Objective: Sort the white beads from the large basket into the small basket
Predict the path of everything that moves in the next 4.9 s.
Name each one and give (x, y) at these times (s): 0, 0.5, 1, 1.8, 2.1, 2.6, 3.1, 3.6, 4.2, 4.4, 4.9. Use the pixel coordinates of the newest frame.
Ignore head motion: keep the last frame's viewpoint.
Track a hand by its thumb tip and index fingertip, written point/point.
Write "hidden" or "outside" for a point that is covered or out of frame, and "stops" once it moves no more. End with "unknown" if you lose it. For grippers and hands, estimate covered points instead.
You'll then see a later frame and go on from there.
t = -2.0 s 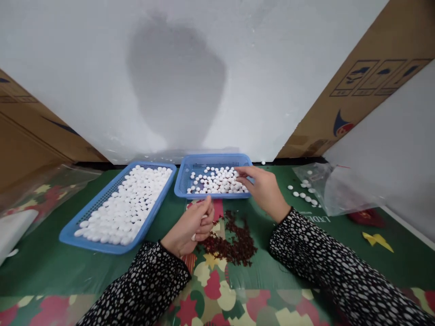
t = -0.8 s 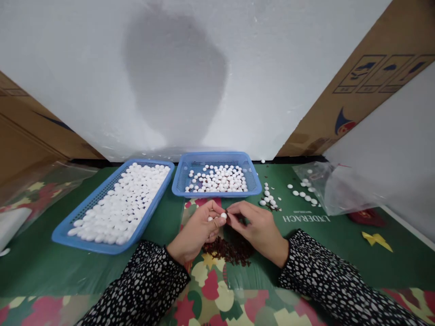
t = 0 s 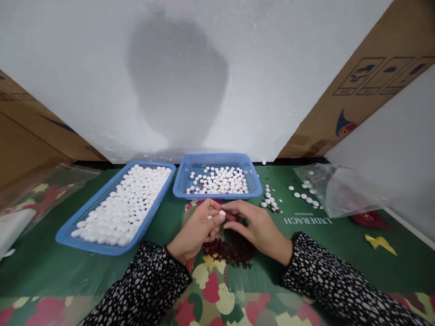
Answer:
white bead: hidden hidden (221, 213) (224, 216) (226, 219) (234, 185) hidden hidden hidden hidden hidden
left hand: (228, 212)/(220, 213) (218, 201)/(215, 220) (223, 207)/(221, 213) (227, 207)/(223, 217) (230, 211)/(224, 220) (214, 196)/(216, 214) (224, 206)/(217, 214) (229, 211)/(230, 211) stops
right hand: (226, 220)/(220, 211) (242, 198)/(235, 198) (246, 212)/(244, 217) (230, 217)/(232, 220) (227, 218)/(232, 220) (235, 189)/(230, 183) (247, 217)/(243, 223) (245, 215)/(246, 219) (234, 215)/(239, 218) (235, 213)/(237, 212) (233, 218)/(235, 218)

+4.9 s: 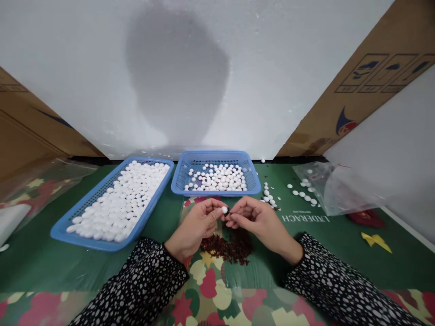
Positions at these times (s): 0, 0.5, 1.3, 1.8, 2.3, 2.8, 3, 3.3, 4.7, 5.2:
white bead: hidden hidden hidden hidden (209, 211) (222, 210) (223, 211) (224, 214) hidden hidden
left hand: (227, 207)/(226, 210) (228, 210)/(227, 214) (207, 190)/(211, 204) (216, 202)/(220, 208) (216, 201)/(218, 211) (227, 208)/(225, 208) (228, 208)/(221, 210) (230, 212)/(223, 214) (227, 213)/(225, 211) (229, 214)/(227, 212)
right hand: (231, 215)/(233, 216) (228, 216)/(232, 217) (225, 191)/(218, 182) (217, 213)/(213, 213) (245, 220)/(242, 227) (228, 211)/(229, 215) (228, 211)/(228, 215) (227, 214)/(230, 214) (242, 221)/(239, 224) (234, 216)/(234, 220)

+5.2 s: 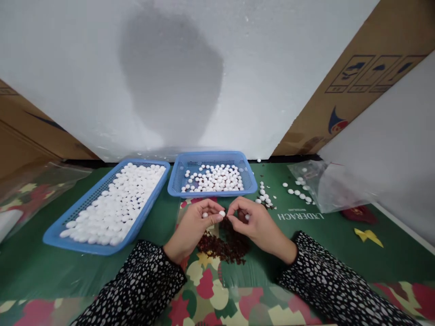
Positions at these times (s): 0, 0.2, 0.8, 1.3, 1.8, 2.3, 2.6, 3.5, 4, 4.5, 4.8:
white bead: (222, 214) (221, 213) (221, 213) (222, 214) (228, 184) hidden hidden hidden hidden hidden hidden
left hand: (226, 215)/(223, 213) (225, 213)/(223, 212) (225, 212)/(222, 213) (225, 213)/(223, 214) (218, 209)/(217, 207) (219, 211)/(219, 209) (218, 209)/(219, 208) (225, 219)/(216, 214) stops
right hand: (230, 216)/(230, 220) (231, 216)/(229, 219) (230, 218)/(228, 219) (228, 216)/(229, 220) (227, 186)/(221, 181) (234, 216)/(226, 222) (230, 218)/(226, 220) (226, 210)/(224, 214) (228, 213)/(222, 212) (226, 211)/(222, 210) (226, 210)/(224, 210)

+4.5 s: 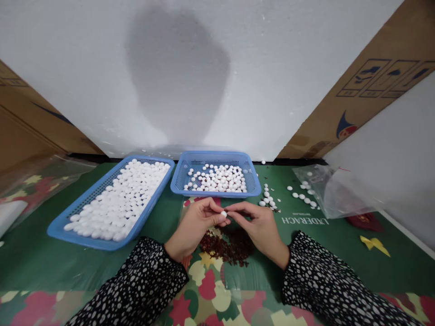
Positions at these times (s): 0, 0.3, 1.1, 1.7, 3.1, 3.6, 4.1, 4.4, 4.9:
handful of white beads: hidden hidden hidden hidden hidden (191, 204) (199, 219) (201, 214) (201, 211)
left hand: (229, 216)/(220, 214) (228, 216)/(222, 212) (227, 213)/(224, 210) (226, 211)/(218, 202) (148, 194)/(150, 196) (198, 189)/(197, 191) (214, 204)/(215, 203) (217, 204)/(213, 210) (219, 205)/(218, 206)
right hand: (231, 211)/(227, 210) (230, 210)/(228, 211) (230, 211)/(230, 214) (227, 212)/(224, 209) (229, 184)/(221, 181) (229, 221)/(224, 223) (230, 220)/(228, 227) (223, 214)/(228, 218) (226, 209)/(228, 209)

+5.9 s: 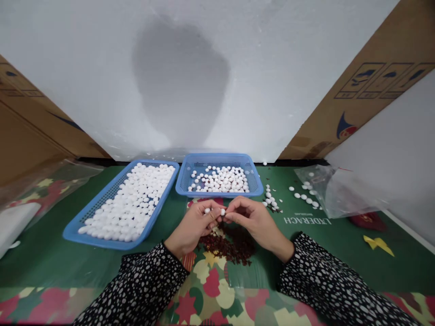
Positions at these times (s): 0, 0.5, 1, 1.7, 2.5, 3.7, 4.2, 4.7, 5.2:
left hand: (225, 207)/(221, 218) (226, 207)/(226, 214) (220, 202)/(219, 211) (223, 205)/(222, 209) (223, 208)/(228, 213) (212, 197)/(209, 212) (220, 207)/(217, 210) (223, 208)/(219, 212) (223, 210)/(218, 217)
right hand: (226, 213)/(229, 215) (226, 214)/(223, 213) (240, 187)/(233, 184) (233, 211)/(230, 215) (225, 214)/(227, 217) (233, 183)/(227, 181) (235, 215)/(231, 219) (226, 211)/(228, 216) (222, 214)/(226, 215)

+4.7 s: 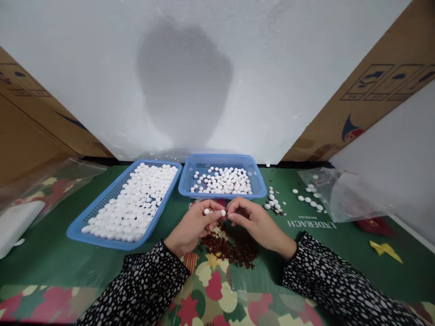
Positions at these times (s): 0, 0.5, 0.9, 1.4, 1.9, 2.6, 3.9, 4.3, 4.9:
handful of white beads: (207, 212) (207, 213) (207, 211) (203, 222) (203, 227) (213, 220) (207, 228) (202, 219) (201, 220)
white bead: hidden hidden hidden hidden (215, 209) (223, 218) (233, 187) hidden hidden
left hand: (226, 210)/(222, 213) (226, 211)/(221, 218) (224, 207)/(218, 213) (215, 201)/(212, 215) (221, 206)/(220, 207) (229, 219)/(223, 218) (225, 210)/(222, 211) (212, 198)/(213, 207) (212, 200)/(213, 206)
right hand: (230, 213)/(231, 217) (226, 216)/(229, 217) (226, 216)/(219, 213) (233, 213)/(228, 216) (235, 212)/(234, 216) (229, 212)/(228, 217) (234, 188)/(234, 189) (236, 198)/(231, 196) (239, 211)/(234, 215)

